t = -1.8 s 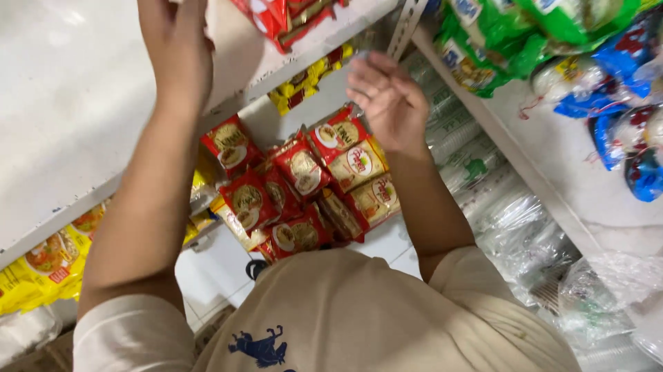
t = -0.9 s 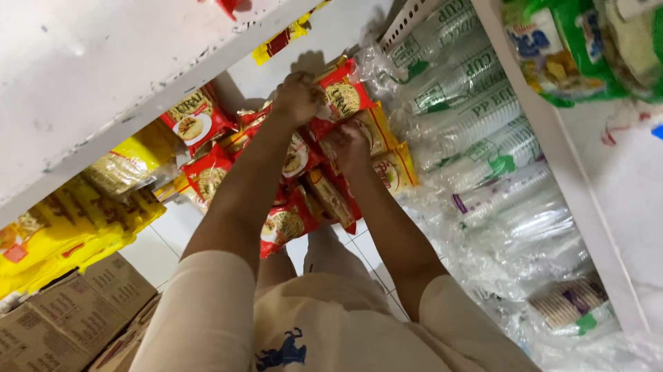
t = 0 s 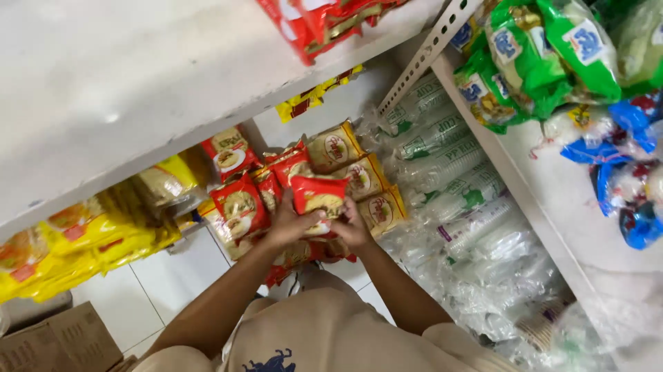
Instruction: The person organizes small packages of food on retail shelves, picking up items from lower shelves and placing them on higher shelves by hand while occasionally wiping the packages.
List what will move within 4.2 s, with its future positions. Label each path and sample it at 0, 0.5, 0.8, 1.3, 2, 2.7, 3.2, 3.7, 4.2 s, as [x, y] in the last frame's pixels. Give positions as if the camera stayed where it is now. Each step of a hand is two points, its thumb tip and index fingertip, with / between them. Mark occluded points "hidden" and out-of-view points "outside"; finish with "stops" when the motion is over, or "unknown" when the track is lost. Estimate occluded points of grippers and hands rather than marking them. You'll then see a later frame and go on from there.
red Urai noodle packet: [318, 202] [229, 302] outside outside outside outside outside outside [219, 333]
left hand: [319, 214]/[301, 191] [220, 282]/[219, 260] [153, 334]/[169, 325] outside outside/[137, 352] outside/[140, 340] outside [51, 371]/[114, 304] [208, 351]/[173, 298]
right hand: [327, 221]/[330, 194] [242, 280]/[246, 246] [203, 328]/[201, 314] [195, 362]/[190, 349] outside/[100, 359] outside/[112, 343] outside outside [228, 320]/[205, 258]

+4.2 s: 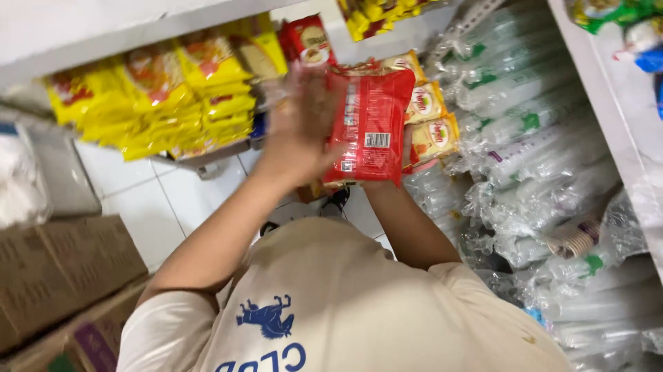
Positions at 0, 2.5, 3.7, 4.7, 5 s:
red Urai noodle packet: [372, 95] [372, 95] [368, 67] [299, 169] [267, 204]
right hand: [385, 106]/[352, 74] [497, 14]/[484, 6] [385, 76]/[384, 75] [321, 164]/[307, 143] [286, 208]/[285, 155]

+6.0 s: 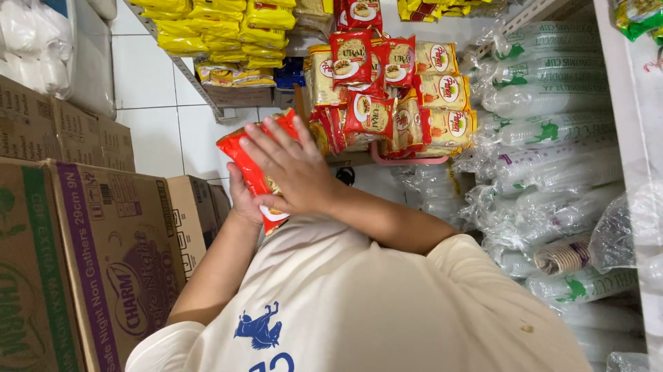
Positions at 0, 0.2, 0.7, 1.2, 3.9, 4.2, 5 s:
red Urai noodle packet: [264, 167] [257, 168] [285, 147] [318, 132] hidden hidden hidden
red Urai noodle packet: [351, 58] [351, 58] [351, 58] [351, 58] [351, 58] [331, 51] [349, 53]
left hand: [224, 163]/[260, 131] [207, 164]/[252, 125] [271, 135]/[263, 120] [282, 110]/[288, 96] outside [332, 34]/[327, 37] [330, 41]/[331, 45]
right hand: [254, 198]/[247, 138] [279, 143]/[288, 93] [297, 141]/[304, 107] [354, 85]/[333, 95] [393, 45]/[394, 44] [345, 64]/[345, 61] [362, 49]/[363, 39]

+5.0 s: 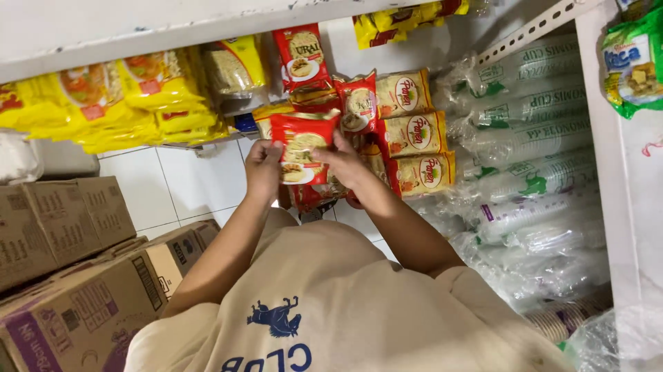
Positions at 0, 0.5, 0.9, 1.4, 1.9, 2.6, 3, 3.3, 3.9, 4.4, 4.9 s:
red Urai noodle packet: [304, 148] [238, 232] [167, 331] outside outside outside outside outside [102, 369] outside outside
left hand: [278, 142]/[280, 145] [209, 221]/[199, 204] [89, 337]/[111, 318] outside outside outside outside/[64, 350] outside/[70, 351] outside outside outside/[62, 331]
right hand: [315, 153]/[319, 129] [245, 216]/[245, 181] [185, 291]/[173, 282] [148, 370]/[138, 355] [117, 371]/[104, 364] outside outside outside/[70, 334] outside/[55, 338] outside/[54, 340] outside

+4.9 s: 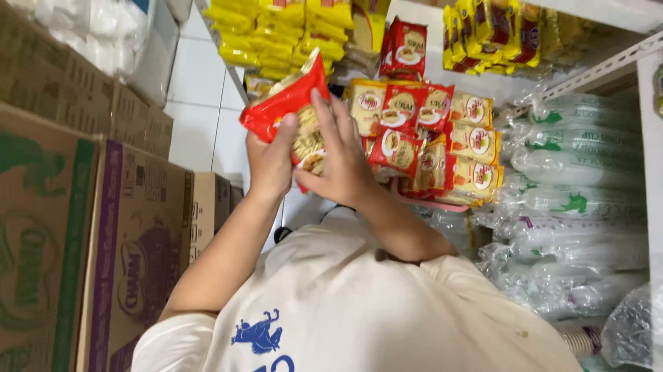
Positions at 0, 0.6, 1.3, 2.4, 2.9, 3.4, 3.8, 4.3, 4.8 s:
red Urai noodle packet: [294, 122] [391, 70] outside outside outside hidden hidden hidden hidden
red Urai noodle packet: [407, 48] [407, 48] [407, 48] [407, 48] [407, 48] [407, 48] [407, 25] [409, 35] [379, 93]
left hand: [292, 117]/[291, 99] [360, 28]/[367, 31] outside outside outside unknown
right hand: [295, 163]/[322, 91] [416, 32]/[405, 29] [527, 15]/[512, 7] outside outside [493, 78]/[481, 75] [424, 40]/[424, 37] [417, 50]/[422, 44] [395, 101]/[406, 80]

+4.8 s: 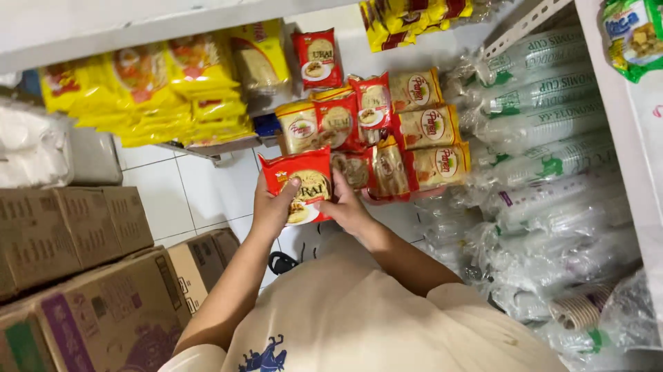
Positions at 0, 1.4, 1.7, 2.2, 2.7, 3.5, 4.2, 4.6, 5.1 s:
red Urai noodle packet: [300, 187] outside outside [142, 359] [154, 347] [137, 356] [158, 368] [178, 337] [128, 356]
left hand: [298, 181]/[287, 162] outside/[121, 349] outside/[116, 345] [91, 360]/[139, 331] [89, 358]/[146, 317] outside/[106, 332] outside outside/[109, 339] [127, 367]/[112, 333]
right hand: [318, 199]/[325, 164] [178, 365]/[175, 345] [173, 359]/[170, 364] outside outside/[112, 340] outside/[136, 307] outside/[123, 338] [193, 348]/[168, 301] outside/[126, 336]

